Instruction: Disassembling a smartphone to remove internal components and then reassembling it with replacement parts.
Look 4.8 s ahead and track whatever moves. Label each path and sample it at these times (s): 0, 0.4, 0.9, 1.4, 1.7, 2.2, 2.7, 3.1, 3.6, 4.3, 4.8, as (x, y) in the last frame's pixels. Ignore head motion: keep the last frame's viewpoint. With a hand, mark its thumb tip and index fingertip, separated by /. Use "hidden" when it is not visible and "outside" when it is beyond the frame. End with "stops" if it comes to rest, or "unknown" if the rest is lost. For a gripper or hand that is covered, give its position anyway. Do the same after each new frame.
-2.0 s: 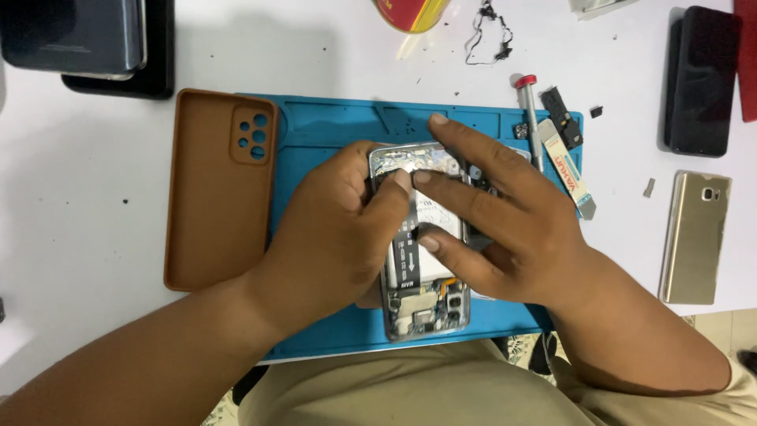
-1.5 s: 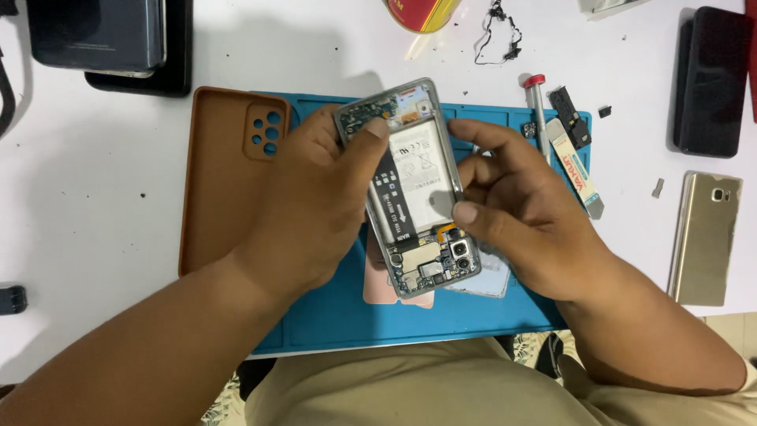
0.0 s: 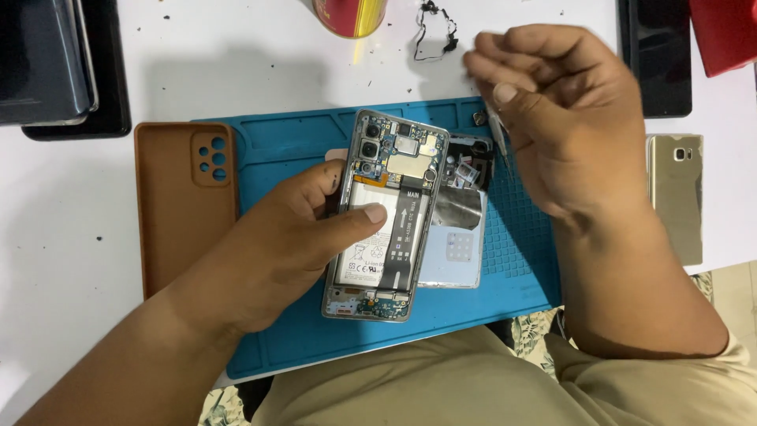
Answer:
opened smartphone with exposed battery: (386, 217) (386, 214) (403, 221) (404, 221) (399, 222) (398, 224) (404, 221) (407, 222) (414, 229) (380, 215) (369, 248)
left hand: (382, 209)/(406, 183) (382, 210)/(400, 181) (396, 224)/(414, 184) (396, 228)/(418, 191) (394, 229)/(413, 195) (391, 228)/(410, 186) (396, 217)/(416, 195) (394, 210)/(397, 223) (397, 215)/(416, 213) (360, 181)/(379, 195) (367, 205)/(358, 243)
right hand: (494, 85)/(514, 48) (574, 59)/outside (427, 185)/(422, 100) (421, 182)/(419, 107) (416, 185)/(417, 121) (408, 200)/(389, 163) (422, 194)/(393, 163) (427, 201)/(402, 168) (406, 197)/(411, 148) (470, 139)/(466, 74) (561, 92)/(575, 66)

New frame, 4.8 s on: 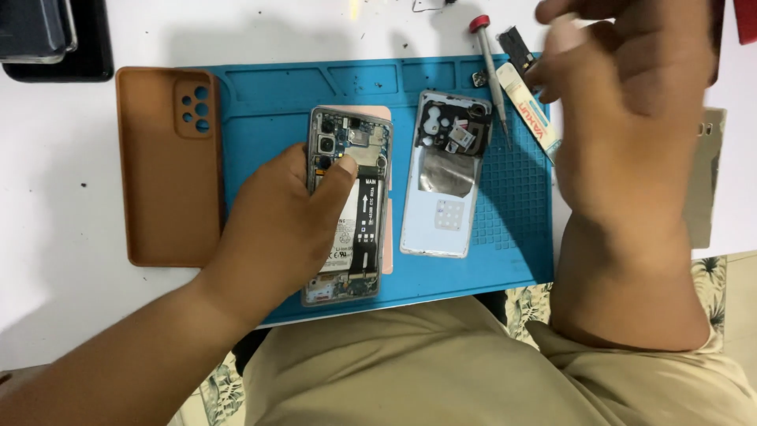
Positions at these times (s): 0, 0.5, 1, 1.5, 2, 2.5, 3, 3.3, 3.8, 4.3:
black motherboard cover with foil flap: (451, 144) (451, 144) (451, 144) (451, 144) (450, 143) (468, 147) (376, 159) (350, 154) (361, 171) (351, 170)
small SIM card tray: (461, 136) (460, 132) (457, 138) (489, 186) (488, 188) (488, 188) (488, 188) hidden hidden hidden
left hand: (346, 158)/(336, 199) (342, 202)/(292, 181) (353, 207)/(294, 182) (357, 151)/(321, 115) (324, 209)/(323, 120) (323, 242)/(332, 124) (336, 191)/(340, 95) (338, 157)/(332, 165) (307, 122)/(310, 130) (309, 151)/(309, 140)
right hand: (552, 31)/outside (467, 144)/(473, 135) (475, 147)/(484, 147) (502, 190)/(502, 193) (473, 158)/(480, 104) (499, 141)/(521, 116) (407, 132)/(411, 115) (388, 136)/(396, 113) (388, 148)/(384, 122) (373, 152)/(370, 130)

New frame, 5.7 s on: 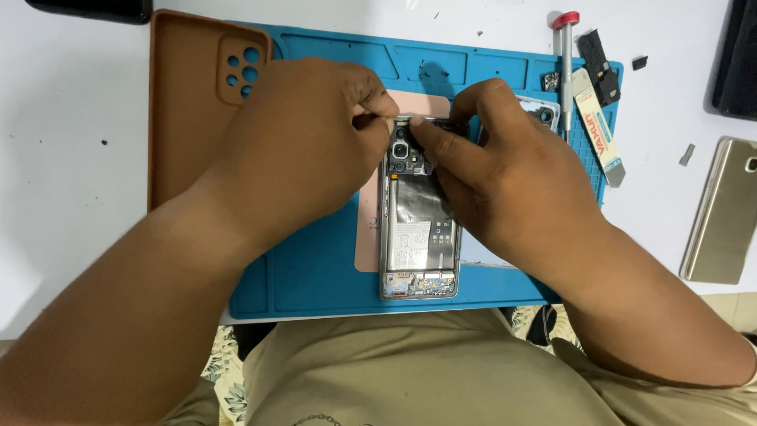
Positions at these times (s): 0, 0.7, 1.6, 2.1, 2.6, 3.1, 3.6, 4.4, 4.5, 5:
left hand: (366, 117)/(353, 154) (359, 123)/(354, 146) (400, 169)/(390, 132) (395, 167)/(421, 132) (390, 161)/(415, 125) (417, 158)/(421, 121) (419, 160)/(428, 115) (437, 159)/(437, 104) stops
right hand: (436, 145)/(416, 118) (437, 151)/(417, 120) (454, 163)/(446, 130) (461, 166)/(461, 131) (466, 155)/(461, 148) (448, 165)/(447, 151) (459, 160)/(451, 139) (501, 143)/(483, 135) (491, 171)/(462, 151) (499, 184)/(463, 153)

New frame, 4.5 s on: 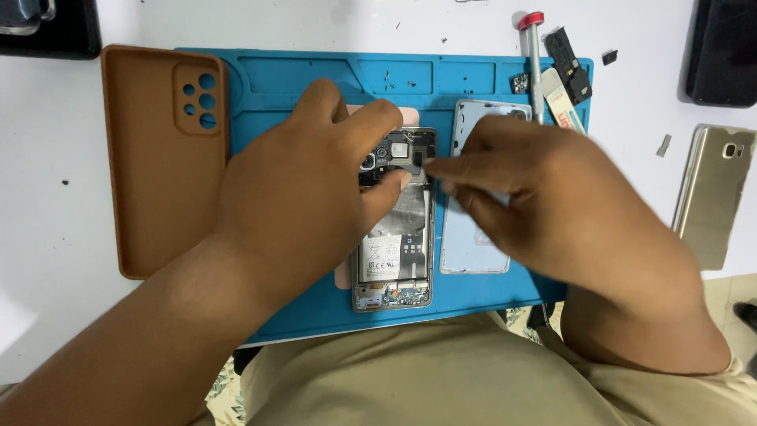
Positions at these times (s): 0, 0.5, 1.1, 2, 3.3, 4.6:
silver screwdriver with red cap: (535, 71) (535, 71) (535, 71) (535, 71) (544, 50) (563, 74)
left hand: (401, 177)/(400, 120) (401, 178)/(398, 122) (401, 180)/(397, 129) (374, 182)/(365, 164) (375, 178)/(377, 141) (374, 135)/(365, 108)
right hand: (456, 186)/(426, 167) (466, 198)/(429, 168) (451, 186)/(431, 157) (429, 190)/(424, 170) (541, 51)/(552, 65) (540, 72)/(562, 82)

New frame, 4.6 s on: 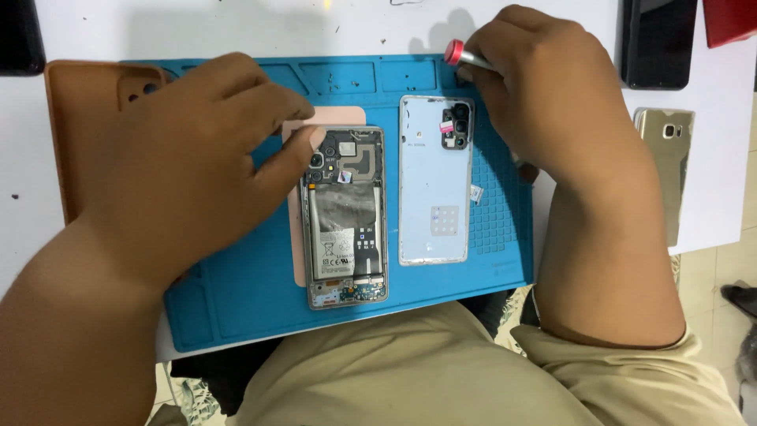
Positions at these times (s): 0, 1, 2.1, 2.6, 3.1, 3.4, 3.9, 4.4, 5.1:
silver screwdriver with red cap: (487, 66) (464, 54) (434, 37) (435, 38) (438, 33) (438, 46) (433, 42) (440, 39) (399, 68)
left hand: (308, 133)/(301, 109) (315, 142)/(298, 129) (324, 201)/(301, 140) (324, 203)/(301, 138) (323, 201)/(302, 137) (319, 201)/(326, 140) (320, 203)/(324, 140) (319, 199)/(324, 139) (318, 202)/(317, 142)
right hand: (474, 66)/(494, 74) (451, 62)/(446, 89) (409, 65)/outside (410, 64)/outside (417, 59)/outside (423, 59)/outside (425, 52)/outside (434, 48)/outside (384, 93)/outside

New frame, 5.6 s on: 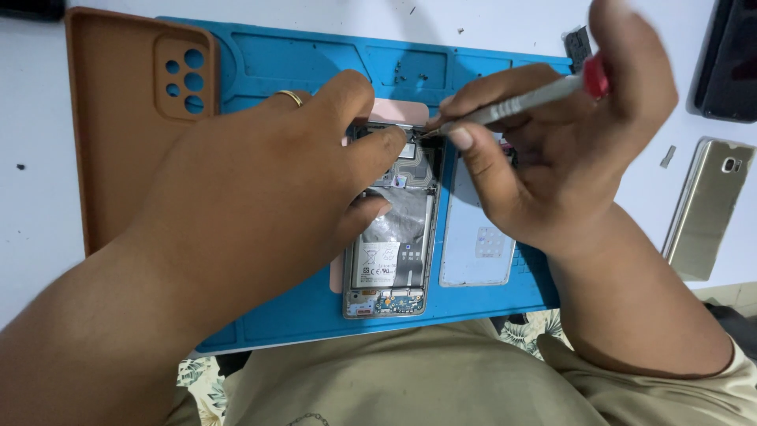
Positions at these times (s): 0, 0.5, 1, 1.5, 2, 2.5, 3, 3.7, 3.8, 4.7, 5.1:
silver screwdriver with red cap: (518, 104) (484, 131) (477, 143) (480, 138) (475, 141) (602, 53) (573, 61) (579, 87) (554, 104) (517, 112) (499, 184)
left hand: (370, 209)/(378, 140) (371, 207)/(377, 143) (371, 208)/(375, 144) (371, 208)/(377, 143) (371, 207)/(373, 152) (370, 216)/(376, 143) (370, 211)/(377, 140) (372, 207)/(378, 143) (371, 208)/(379, 142) (356, 226)/(391, 197) (346, 211)/(387, 197)
right hand: (463, 130)/(592, 36) (463, 154)/(538, 70) (457, 166)/(511, 105) (464, 158)/(517, 98) (438, 164)/(490, 116) (566, 54)/outside (534, 77)/outside (526, 96)/outside (506, 117)/(620, 13) (473, 132)/(559, 31) (458, 199)/(525, 147)

